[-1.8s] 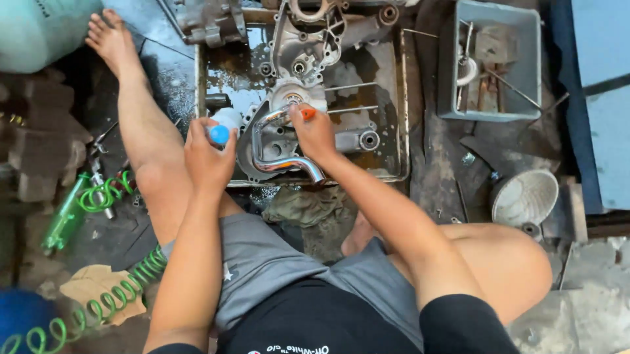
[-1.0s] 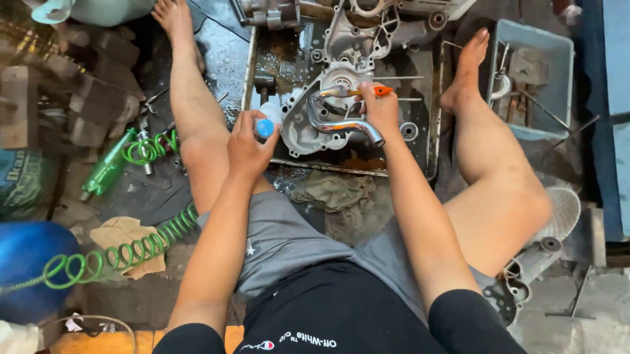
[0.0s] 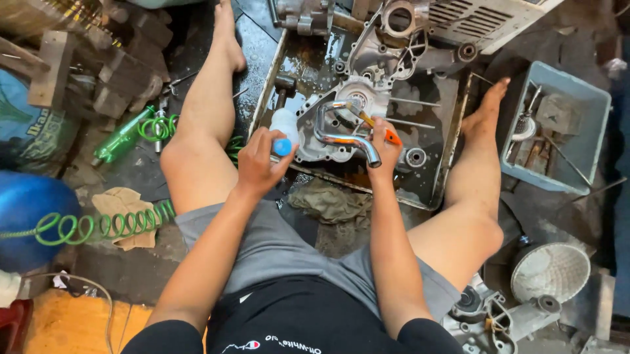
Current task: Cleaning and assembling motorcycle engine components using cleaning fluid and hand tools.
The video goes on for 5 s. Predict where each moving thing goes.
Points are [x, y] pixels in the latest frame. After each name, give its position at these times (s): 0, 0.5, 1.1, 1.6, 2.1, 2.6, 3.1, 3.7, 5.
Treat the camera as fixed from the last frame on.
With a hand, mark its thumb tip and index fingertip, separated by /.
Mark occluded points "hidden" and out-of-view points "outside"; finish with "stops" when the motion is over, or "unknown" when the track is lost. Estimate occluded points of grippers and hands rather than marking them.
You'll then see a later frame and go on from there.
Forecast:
white plastic bottle with blue cap: [285, 131] [283, 88] [298, 148] [281, 167] [267, 167] stops
orange-handled paintbrush: [374, 124] [377, 84] [371, 93] [379, 94] [376, 96] [390, 91] [381, 82] [388, 107] [382, 88]
bent chrome metal pipe: [323, 135] [323, 135] [323, 135] [323, 135] [323, 135] [322, 121] [317, 100] [335, 84] [223, 107]
left hand: [293, 143]/[283, 137] [290, 94]/[282, 84] [302, 150]/[296, 142] [277, 134]/[264, 134] [294, 129]/[288, 104] [356, 132]/[342, 129] [337, 97]/[332, 101] [361, 72]/[349, 77] [197, 51]/[181, 68]
right hand: [379, 121]/[372, 120] [372, 78]/[365, 89] [374, 84]/[366, 92] [382, 84]/[371, 91] [381, 87]/[371, 94] [389, 82]/[380, 90] [371, 81]/[367, 90] [377, 101]/[372, 111] [446, 75]/[433, 86]

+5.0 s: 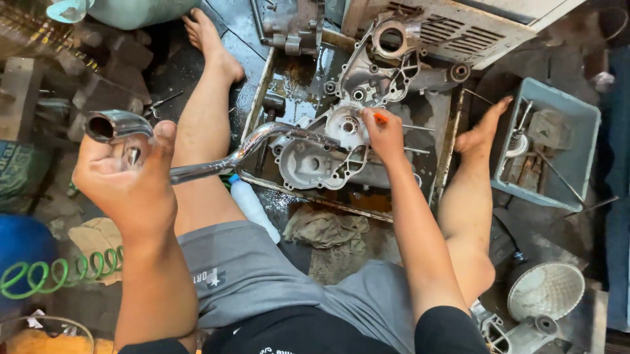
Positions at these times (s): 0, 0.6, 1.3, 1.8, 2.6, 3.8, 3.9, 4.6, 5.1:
orange-handled paintbrush: [374, 117] [365, 114] [362, 120] [361, 121] [364, 127] [361, 107] [365, 104] hidden hidden
bent chrome metal pipe: [197, 171] [185, 172] [195, 181] [220, 175] [247, 165] [249, 152] [250, 148] [365, 119] [361, 119]
left hand: [163, 117]/[144, 136] [146, 128]/[123, 142] [179, 141]/[149, 147] [225, 137]/[201, 135] [269, 150]/[263, 151] [262, 139]/[252, 149] [263, 132]/[254, 144] [384, 124]/[364, 113] [381, 121]/[360, 117]
right hand: [441, 106]/[428, 115] [353, 110]/[348, 115] [349, 116]/[343, 124] [351, 118]/[347, 122] [353, 122]/[348, 126] [352, 107]/[349, 116] [352, 103]/[350, 107] [360, 116]/[367, 131] [370, 125]/[372, 128]

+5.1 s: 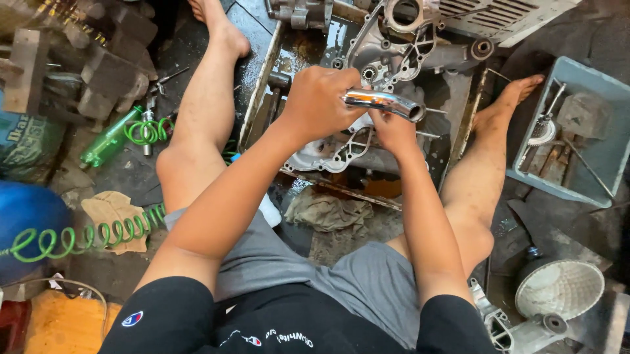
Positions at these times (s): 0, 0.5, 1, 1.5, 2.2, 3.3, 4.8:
orange-handled paintbrush: hidden hidden [351, 133] [325, 147] [333, 135] [343, 137] [341, 131]
bent chrome metal pipe: [354, 98] [354, 98] [313, 116] [246, 97] [256, 106] [268, 126] [237, 100]
left hand: [375, 100]/[352, 95] [373, 101]/[352, 93] [323, 120]/[309, 129] [262, 97]/[258, 123] [273, 106]/[264, 124] [271, 93]/[254, 127] [242, 68]/[254, 105]
right hand: [371, 106]/[373, 110] [372, 102]/[373, 111] [338, 127]/[329, 129] [317, 140]/[306, 141] [335, 131]/[323, 130] [346, 129]/[333, 132] [344, 120]/[332, 125]

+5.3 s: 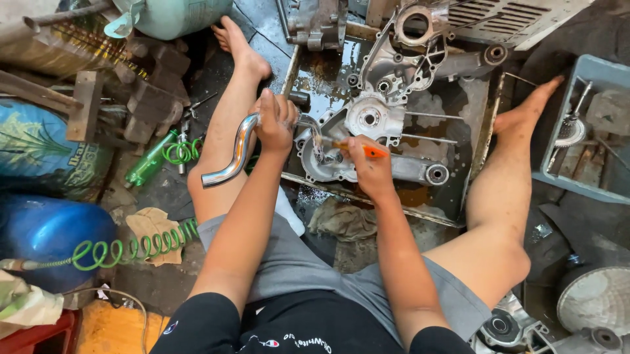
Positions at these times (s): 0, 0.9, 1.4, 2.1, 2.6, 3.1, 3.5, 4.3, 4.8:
orange-handled paintbrush: [356, 148] [350, 162] [349, 167] [351, 147] [329, 149] [348, 146] [351, 141] [335, 141] [323, 169]
left hand: [266, 92]/[275, 123] [255, 90]/[270, 116] [243, 91]/[264, 113] [244, 93]/[265, 117] [252, 89]/[275, 119] [250, 91]/[274, 120] [254, 91]/[277, 121] [266, 90]/[286, 117] [267, 91]/[286, 116]
right hand: [349, 140]/[340, 147] [356, 156]/[344, 158] [354, 158]/[342, 161] [357, 142]/[342, 143] [321, 146]/[314, 146] [347, 138]/[337, 146] [349, 134]/[336, 138] [336, 134]/[322, 135] [312, 159]/[308, 154]

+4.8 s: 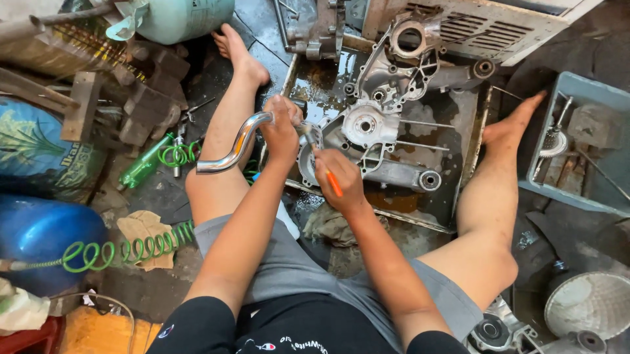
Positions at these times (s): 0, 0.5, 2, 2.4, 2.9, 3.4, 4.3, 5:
orange-handled paintbrush: [326, 172] [346, 177] [329, 149] [335, 162] [333, 163] [343, 159] [331, 149] [330, 148]
bent chrome metal pipe: [272, 118] [261, 118] [253, 129] [255, 115] [252, 111] [283, 122] [260, 178] [261, 170]
left hand: [275, 96]/[292, 121] [261, 97]/[278, 122] [263, 113]/[273, 124] [257, 97]/[273, 112] [240, 93]/[269, 112] [306, 117]/[295, 118] [272, 158]/[283, 182] [272, 147]/[284, 171]
right hand: [316, 162]/[312, 158] [342, 170]/[333, 174] [324, 147]/[320, 157] [331, 156]/[323, 160] [335, 158]/[327, 161] [339, 152]/[333, 156] [322, 146]/[319, 156] [323, 149]/[325, 160]

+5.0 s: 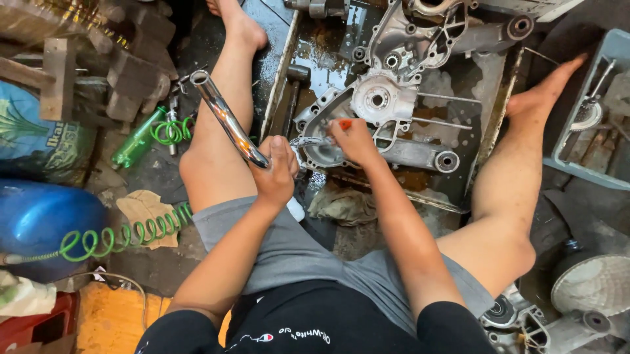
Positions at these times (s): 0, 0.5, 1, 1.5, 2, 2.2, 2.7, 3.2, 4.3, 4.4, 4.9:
orange-handled paintbrush: [340, 126] [341, 115] [343, 135] [388, 152] [399, 158] [381, 152] [375, 144] [362, 132] [340, 123] stops
bent chrome metal pipe: [264, 163] [268, 155] [267, 144] [322, 112] [276, 118] [278, 128] [286, 137] [286, 124] [256, 124] stops
left hand: [275, 136]/[290, 164] [280, 132]/[294, 158] [278, 120]/[290, 146] [345, 85]/[346, 119] [276, 82]/[285, 111] [274, 94]/[275, 126] [267, 106]/[276, 137] [277, 107]/[281, 139] [261, 120]/[264, 140] stops
right hand: [333, 127]/[334, 140] [333, 119]/[338, 131] [335, 130]/[329, 139] [391, 142]/[378, 143] [397, 150]/[384, 145] [377, 146]/[367, 145] [371, 136]/[360, 138] [355, 129]/[347, 133] [336, 128]/[337, 142] [335, 129]/[338, 142] [329, 123]/[324, 132]

